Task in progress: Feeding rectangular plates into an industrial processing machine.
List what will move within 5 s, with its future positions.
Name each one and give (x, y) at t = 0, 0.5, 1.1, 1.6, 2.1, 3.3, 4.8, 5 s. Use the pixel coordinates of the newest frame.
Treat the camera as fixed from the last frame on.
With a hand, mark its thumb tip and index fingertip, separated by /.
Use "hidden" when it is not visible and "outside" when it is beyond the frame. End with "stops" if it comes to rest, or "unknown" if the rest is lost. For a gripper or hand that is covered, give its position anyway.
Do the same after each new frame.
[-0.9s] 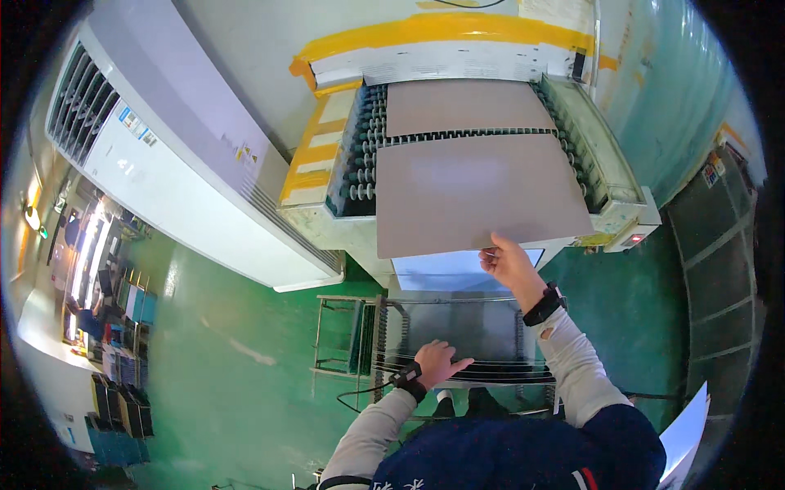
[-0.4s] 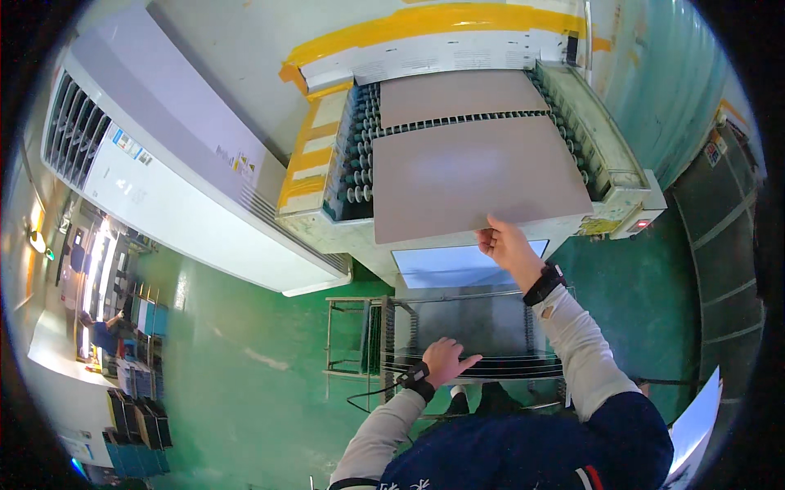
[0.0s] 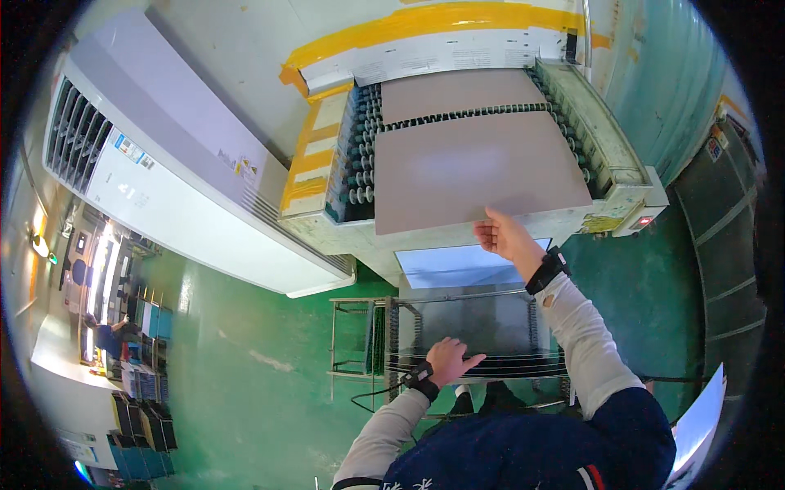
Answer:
copper-colored rectangular plate: hidden hidden hidden hidden (460, 364) (443, 259) hidden (476, 186)
left hand: (481, 358)/(460, 355) (483, 355)/(462, 351) (483, 361)/(470, 339) (483, 360)/(472, 337) (487, 372)/(484, 365) (493, 366)/(475, 367) stops
right hand: (488, 207)/(477, 225) (479, 266)/(481, 281) (496, 358)/(499, 355) (495, 351)/(503, 351) (496, 353)/(502, 352) (553, 275)/(553, 279) unknown

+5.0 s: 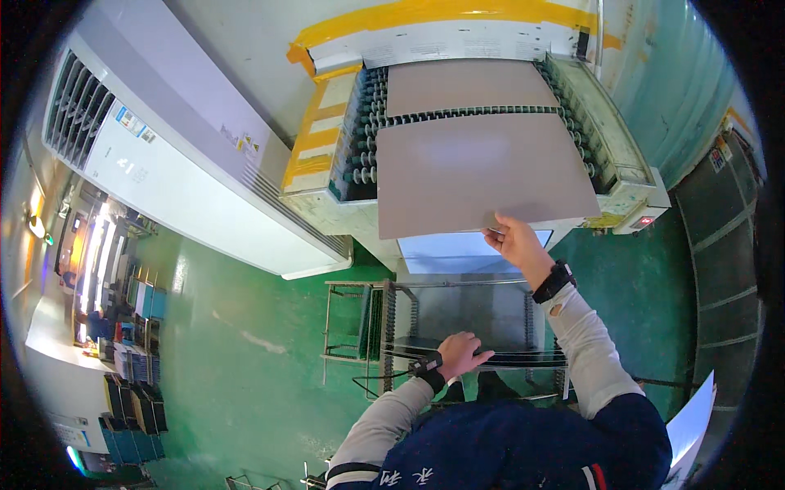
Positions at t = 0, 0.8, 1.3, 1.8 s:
copper-colored rectangular plate: (483, 171) (471, 156) stops
left hand: (490, 354)/(474, 349) (490, 356)/(475, 348) (490, 356)/(484, 328) (482, 378)/(480, 353)
right hand: (499, 213)/(493, 213) (491, 236)/(484, 243) (498, 354)/(496, 344) (501, 352)/(500, 349)

